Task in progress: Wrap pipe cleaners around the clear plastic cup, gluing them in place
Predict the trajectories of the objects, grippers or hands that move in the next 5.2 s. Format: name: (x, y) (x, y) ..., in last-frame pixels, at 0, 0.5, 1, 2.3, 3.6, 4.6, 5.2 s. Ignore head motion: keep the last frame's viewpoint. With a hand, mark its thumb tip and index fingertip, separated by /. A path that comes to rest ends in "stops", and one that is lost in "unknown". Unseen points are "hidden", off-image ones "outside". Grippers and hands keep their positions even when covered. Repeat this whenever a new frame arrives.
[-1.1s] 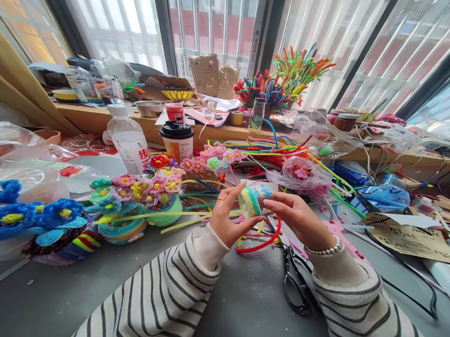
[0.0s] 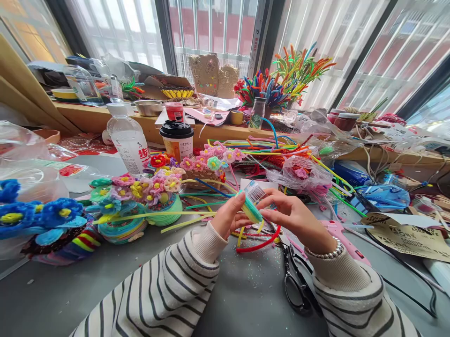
clear plastic cup wrapped with pipe cleaners: (253, 200) (252, 200) (252, 200) (252, 199) (232, 181) (273, 176) (298, 166)
left hand: (245, 192)/(253, 196) (244, 191)/(253, 196) (244, 191)/(254, 194) (243, 190)/(253, 194) (227, 185)/(231, 177) (251, 213)/(247, 213) (253, 212)/(248, 215)
right hand: (259, 215)/(256, 214) (258, 217)/(255, 216) (259, 217)/(254, 216) (258, 215)/(256, 217) (264, 192)/(263, 183) (286, 179)/(285, 180) (309, 169)/(308, 169)

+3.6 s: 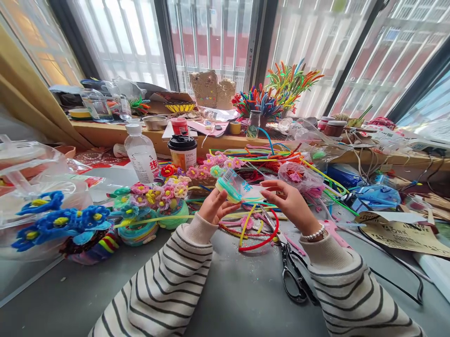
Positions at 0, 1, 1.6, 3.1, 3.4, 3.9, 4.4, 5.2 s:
clear plastic cup wrapped with pipe cleaners: (233, 186) (269, 180) (289, 171) (280, 176) (278, 176) (275, 178) (273, 179) (271, 180)
left hand: (228, 189)/(232, 183) (250, 213)/(247, 215) (252, 212)/(248, 216) (246, 205)/(237, 209) (245, 208)/(244, 202) (249, 214)/(248, 201) (251, 214)/(241, 215) (245, 205)/(241, 207)
right hand: (261, 194)/(260, 187) (279, 183)/(279, 184) (298, 174)/(298, 173) (288, 177)/(288, 178) (286, 178)/(286, 178) (284, 180)/(284, 180) (282, 181)/(282, 181) (279, 181)/(280, 182)

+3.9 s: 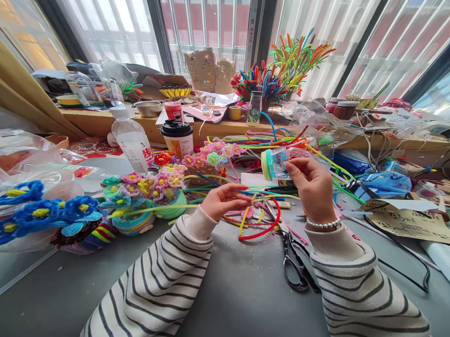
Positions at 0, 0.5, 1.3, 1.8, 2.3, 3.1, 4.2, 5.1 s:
clear plastic cup wrapped with pipe cleaners: (277, 165) (274, 166) (272, 167) (271, 167) (270, 168) (252, 181) (250, 186) (250, 187)
left hand: (248, 204)/(247, 190) (250, 203)/(240, 204) (243, 194)/(239, 196) (247, 202)/(248, 197) (249, 204)/(251, 192) (238, 183)/(239, 181) (245, 190)/(237, 178) (245, 191)/(238, 180)
right hand: (287, 166)/(286, 166) (285, 167)/(284, 168) (282, 168)/(282, 169) (281, 168)/(282, 169) (281, 169)/(280, 170) (263, 180)/(264, 182) (252, 195)/(246, 197) (249, 200)/(245, 201)

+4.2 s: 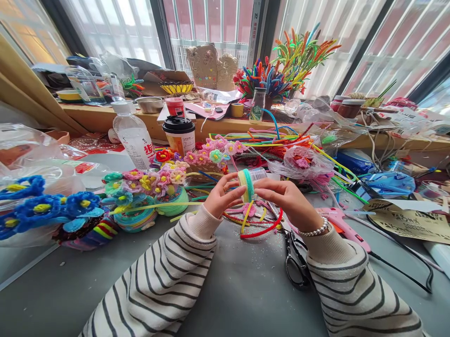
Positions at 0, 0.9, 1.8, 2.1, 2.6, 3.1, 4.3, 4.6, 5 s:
clear plastic cup wrapped with pipe cleaners: (253, 183) (253, 185) (224, 168) (222, 166) (209, 162) (213, 160) (247, 179) (254, 179) (279, 166)
teal pipe cleaner: hidden hidden hidden hidden (259, 181) (310, 131) (270, 178) (272, 176) (300, 165)
left hand: (248, 187)/(240, 176) (249, 189)/(241, 177) (200, 162)/(225, 161) (195, 162)/(225, 161) (184, 163)/(220, 158) (187, 161)/(219, 157) (225, 174)/(228, 170) (222, 175)/(225, 172) (259, 218)/(250, 221)
right hand: (255, 193)/(249, 195) (252, 198)/(248, 199) (273, 184)/(268, 181) (267, 182)/(267, 177) (268, 176)/(269, 175) (370, 95)/(359, 104) (254, 185)/(263, 191) (259, 181)/(264, 185) (282, 167)/(286, 174)

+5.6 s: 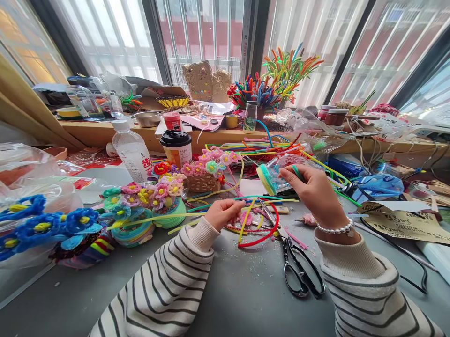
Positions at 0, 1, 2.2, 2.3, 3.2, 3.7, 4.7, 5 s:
clear plastic cup wrapped with pipe cleaners: (271, 177) (230, 184) (230, 189) (230, 189) (230, 188) (236, 192) (245, 244) (249, 270)
teal pipe cleaner: (297, 171) (257, 186) (279, 219) (279, 219) (269, 208) (270, 204) (266, 222) (264, 234)
left hand: (249, 206)/(240, 215) (223, 188)/(229, 181) (236, 194)/(236, 188) (236, 193)/(235, 188) (224, 186)/(233, 191) (225, 185)/(240, 193) unknown
right hand: (280, 172)/(284, 183) (257, 189)/(253, 177) (240, 204)/(243, 205) (241, 204)/(243, 201) (246, 205)/(250, 206) (250, 205)/(252, 208) (264, 234)/(268, 233) (266, 232)/(262, 236)

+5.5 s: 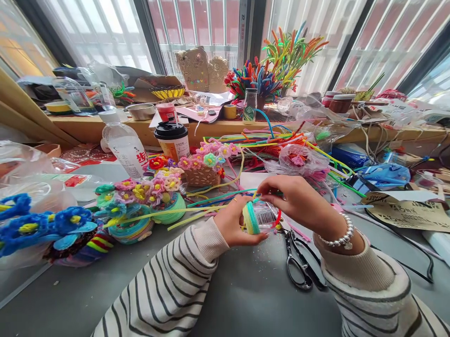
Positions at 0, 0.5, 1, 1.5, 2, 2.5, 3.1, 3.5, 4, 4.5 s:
clear plastic cup wrapped with pipe cleaners: (260, 216) (248, 204) (242, 195) (237, 193) (235, 194) (233, 192) (236, 192) (233, 189) (234, 189) (237, 189)
teal pipe cleaner: (255, 201) (250, 201) (246, 199) (243, 197) (235, 192) (233, 190) (233, 193) (232, 192) (234, 191) (235, 191)
left hand: (265, 239)/(261, 204) (257, 216)/(244, 192) (252, 209)/(235, 190) (249, 204)/(232, 192) (247, 205)/(233, 194) (245, 196)/(240, 192) (241, 190)/(245, 192) (232, 182)/(241, 188) (223, 177)/(242, 187) (222, 177)/(248, 194)
right hand: (263, 197)/(260, 198) (260, 205)/(259, 210) (256, 211)/(257, 216) (255, 211)/(249, 207) (252, 213)/(238, 203) (254, 201)/(239, 195) (251, 203)/(239, 199) (247, 204)/(241, 202) (244, 206)/(251, 210) (243, 202)/(257, 188)

